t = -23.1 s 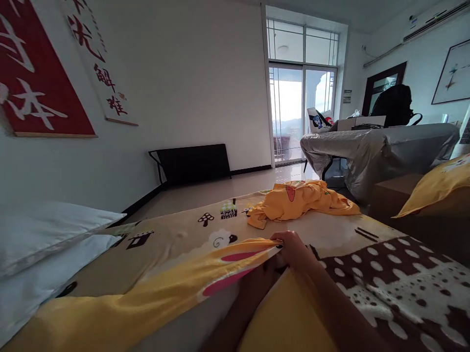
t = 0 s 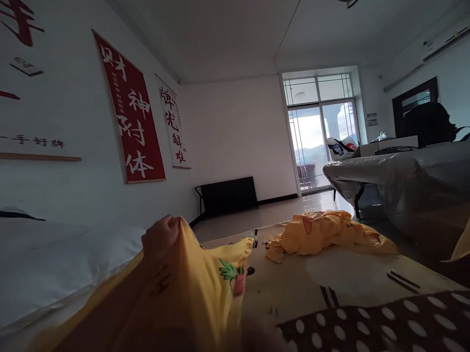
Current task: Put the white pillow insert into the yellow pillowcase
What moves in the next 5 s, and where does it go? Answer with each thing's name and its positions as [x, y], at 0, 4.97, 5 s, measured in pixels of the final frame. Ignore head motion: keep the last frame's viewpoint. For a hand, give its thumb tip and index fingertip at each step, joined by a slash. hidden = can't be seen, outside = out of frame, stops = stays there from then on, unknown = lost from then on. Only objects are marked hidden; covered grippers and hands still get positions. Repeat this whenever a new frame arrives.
yellow cartoon pillowcase: [187, 298] [203, 341] [197, 351]

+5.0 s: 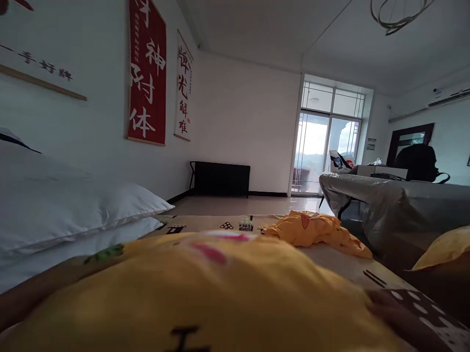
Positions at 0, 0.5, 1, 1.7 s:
yellow cartoon pillowcase: [206, 298] [222, 318] [229, 314] [228, 280]
white pillow insert: hidden [213, 286] [224, 289] [212, 303]
right hand: [354, 261]/[346, 263] [308, 282]/[306, 292] [314, 276]/[309, 271] [270, 287]/[266, 281]

